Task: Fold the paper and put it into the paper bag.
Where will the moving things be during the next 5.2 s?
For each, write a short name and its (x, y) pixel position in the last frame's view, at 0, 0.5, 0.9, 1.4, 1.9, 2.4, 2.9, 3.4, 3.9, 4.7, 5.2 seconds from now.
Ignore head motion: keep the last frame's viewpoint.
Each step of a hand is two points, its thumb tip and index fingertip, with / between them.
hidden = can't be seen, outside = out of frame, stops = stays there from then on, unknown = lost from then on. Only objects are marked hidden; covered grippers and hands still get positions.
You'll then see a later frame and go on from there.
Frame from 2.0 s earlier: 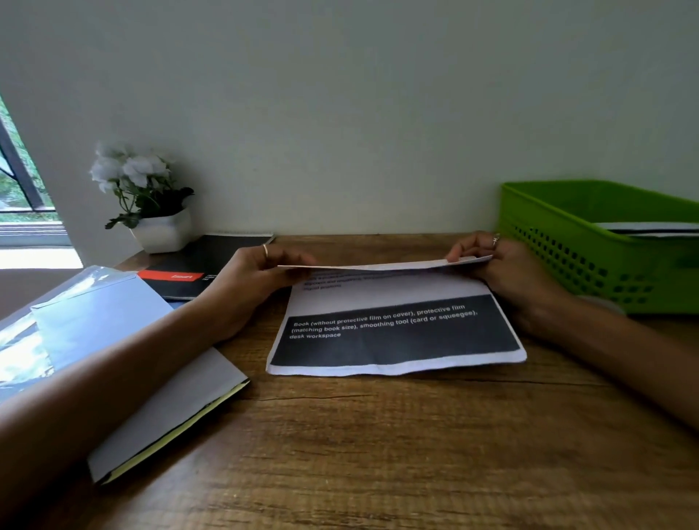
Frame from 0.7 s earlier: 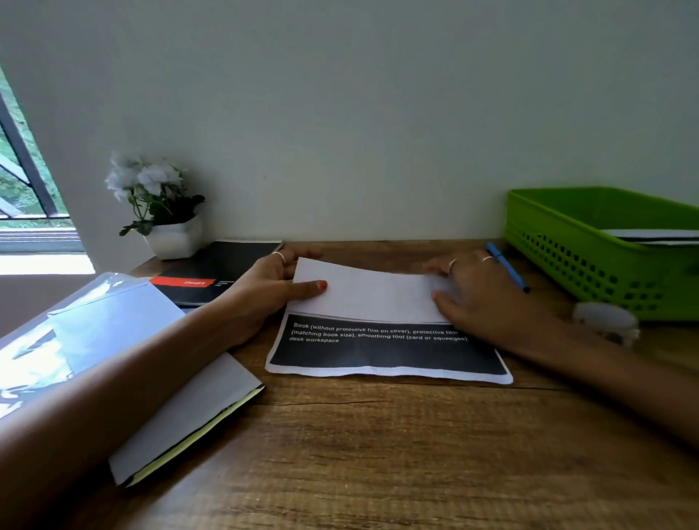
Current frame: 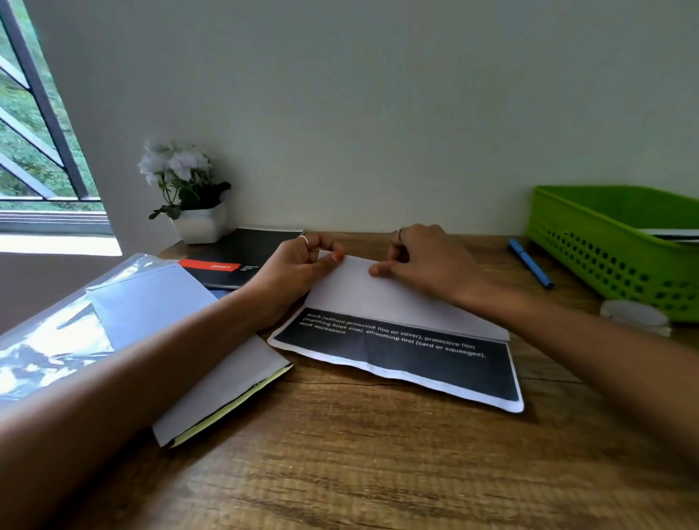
white sheet of paper with black printed panel: (393, 320) (395, 312) (391, 305) (388, 286) (412, 260) (413, 257) (411, 252) (410, 283) (404, 304) (416, 302) (412, 304)
left hand: (343, 254)/(345, 254) (335, 248)/(338, 248) (328, 246)/(331, 246) (315, 238)/(317, 237) (326, 235)/(334, 239) (325, 257)/(332, 238) (317, 259)/(334, 253) (344, 255)/(346, 258) (361, 288)/(368, 282) (373, 298)/(391, 293) (382, 294)/(363, 302)
right hand: (368, 265)/(389, 269) (416, 253)/(439, 268) (442, 261)/(437, 262) (460, 264)/(457, 261) (485, 264)/(488, 258) (484, 268)/(488, 246) (486, 267)/(485, 245) (486, 252)/(478, 258) (470, 276)/(452, 271) (387, 302)/(384, 295) (432, 295)/(452, 274)

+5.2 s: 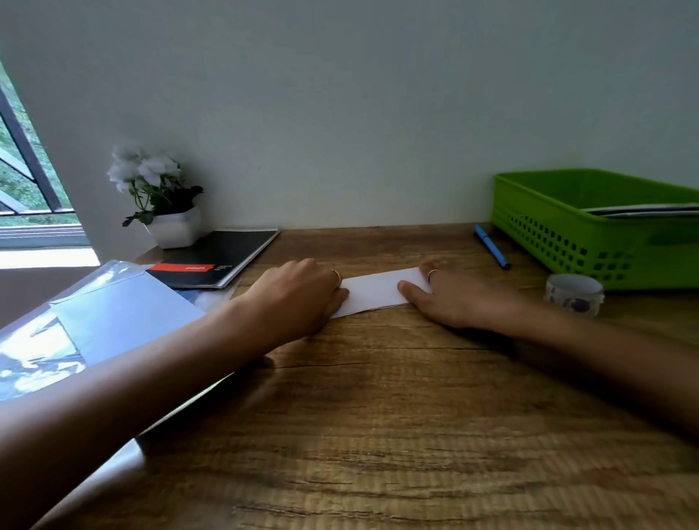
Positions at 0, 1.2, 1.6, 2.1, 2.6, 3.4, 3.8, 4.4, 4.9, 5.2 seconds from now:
white sheet of paper with black printed panel: (377, 291) (369, 294) (371, 294) (371, 294) (371, 294) (371, 294) (371, 294) (400, 288) (418, 266) (415, 252)
white paper bag with yellow flap strip: (142, 337) (142, 337) (142, 337) (119, 340) (161, 232) (251, 242) (251, 270) (256, 273) (253, 272) (249, 269)
left hand: (348, 283)/(332, 292) (318, 294)/(292, 301) (219, 283)/(210, 285) (135, 237)/(142, 241) (43, 136)/(78, 145) (229, 187)/(245, 229) (302, 284)/(295, 252) (310, 318)/(309, 277) (311, 306)/(315, 277) (312, 291)/(321, 277)
right hand: (396, 281)/(417, 261) (426, 280)/(386, 245) (311, 296)/(306, 260) (191, 354)/(166, 351) (267, 200)/(261, 202) (314, 262)/(287, 248) (327, 274)/(312, 263) (399, 286)/(390, 260) (410, 250)/(424, 239) (415, 234)/(414, 239)

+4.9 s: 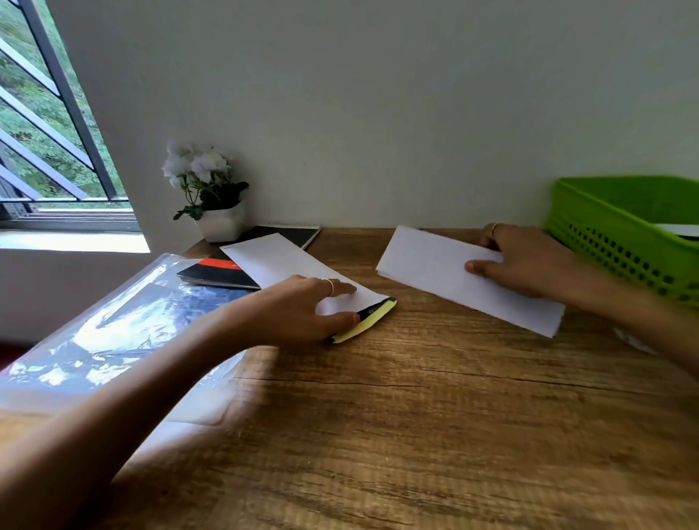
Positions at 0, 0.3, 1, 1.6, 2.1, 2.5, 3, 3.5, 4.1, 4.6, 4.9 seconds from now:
white sheet of paper with black printed panel: (467, 278) (467, 264) (478, 310) (462, 306) (421, 321) (424, 323) (395, 326) (432, 310) (454, 303) (441, 280) (428, 274)
white paper bag with yellow flap strip: (303, 279) (298, 275) (294, 274) (293, 275) (313, 273) (317, 276) (314, 273) (328, 266) (319, 276) (315, 269) (315, 269)
left hand: (359, 316)/(361, 284) (361, 301)/(367, 285) (364, 302)/(357, 278) (364, 296)/(362, 278) (371, 302)/(379, 280) (378, 312)/(382, 280) (382, 311)/(387, 276) (365, 333)/(398, 231) (410, 324)/(411, 251) (407, 306)/(395, 231) (407, 305)/(395, 228)
right hand: (461, 261)/(476, 249) (469, 245)/(468, 251) (465, 293)/(450, 297) (457, 290)/(448, 294) (402, 281)/(408, 282) (444, 311)/(436, 297) (399, 309)/(396, 287) (426, 284)/(421, 265) (440, 265)/(442, 250) (463, 264)/(470, 265) (440, 268)/(445, 247)

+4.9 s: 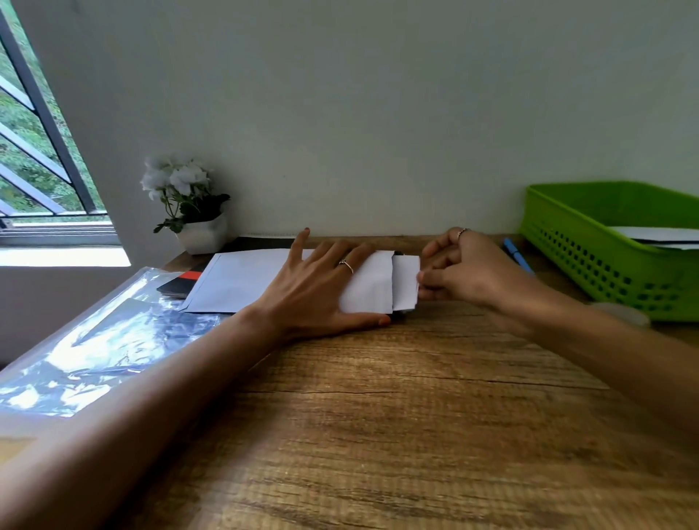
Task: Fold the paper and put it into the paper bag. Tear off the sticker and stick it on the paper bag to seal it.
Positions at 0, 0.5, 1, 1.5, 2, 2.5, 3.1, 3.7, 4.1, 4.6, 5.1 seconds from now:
white paper bag with yellow flap strip: (293, 281) (291, 282) (297, 283) (301, 285) (322, 285) (328, 261) (335, 241) (369, 174) (389, 204) (378, 281) (379, 301)
left hand: (384, 314)/(372, 238) (385, 315)/(371, 241) (389, 318)/(378, 246) (388, 323)/(378, 243) (396, 323)/(399, 247) (376, 267)/(422, 250) (406, 224)/(398, 204) (396, 180)/(337, 26) (380, 225)/(396, 180) (371, 266)/(356, 237) (371, 297)/(348, 271)
right hand: (416, 276)/(420, 256) (388, 275)/(388, 268) (374, 250)/(370, 248) (442, 263)/(409, 236) (425, 276)/(396, 268) (424, 262)/(405, 257) (435, 224)/(433, 199) (451, 80)/(450, 83) (418, 75)/(416, 77) (502, 211)/(480, 195) (580, 265)/(572, 270)

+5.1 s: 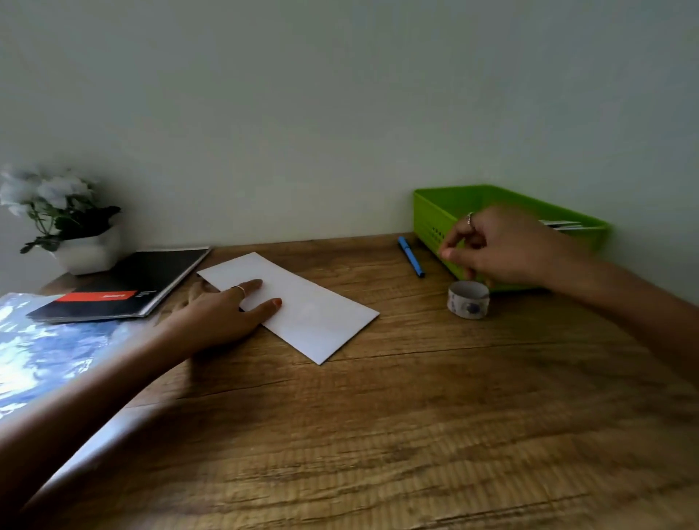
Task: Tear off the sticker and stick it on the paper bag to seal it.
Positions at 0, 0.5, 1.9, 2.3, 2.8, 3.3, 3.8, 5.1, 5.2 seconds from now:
roll of patterned sticker tape: (469, 299) (458, 292) (303, 314) (302, 313) (304, 312) (304, 312) (312, 309) (312, 316) (312, 317)
left hand: (278, 298)/(258, 275) (284, 307)/(264, 279) (297, 302)/(330, 278) (301, 302)/(327, 280) (300, 303)/(334, 279) (307, 312)/(332, 287) (313, 314)/(332, 317) (306, 319)/(327, 324) (307, 320)/(328, 321)
right hand: (440, 252)/(436, 256) (453, 303)/(450, 293) (320, 312)/(318, 306) (320, 307)/(319, 305) (324, 309)/(319, 303) (324, 314)/(315, 292) (316, 335)/(305, 285) (322, 331)/(314, 300) (322, 334)/(316, 304)

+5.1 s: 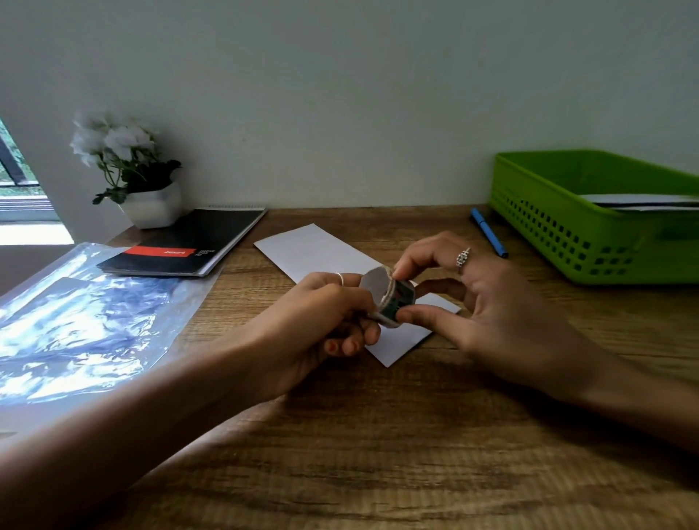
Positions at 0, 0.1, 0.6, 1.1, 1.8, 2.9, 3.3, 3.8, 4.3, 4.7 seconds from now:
roll of patterned sticker tape: (388, 296) (388, 298) (390, 296) (395, 296) (391, 303) (394, 290) (417, 291) (421, 287) (419, 278) (404, 272)
left hand: (372, 297)/(396, 304) (373, 298)/(397, 301) (380, 292)/(399, 312) (383, 285)/(408, 314) (386, 286)/(401, 331) (371, 281)/(399, 337) (387, 272)/(398, 330) (428, 314)/(434, 289) (417, 299)/(431, 275) (405, 274)/(419, 274)
right hand: (394, 314)/(388, 277) (394, 317)/(390, 282) (398, 306)/(398, 280) (391, 312)/(391, 270) (404, 298)/(397, 282) (406, 314)/(382, 243) (422, 282)/(399, 261) (421, 280)/(399, 280) (423, 275)/(402, 266) (408, 290)/(396, 255)

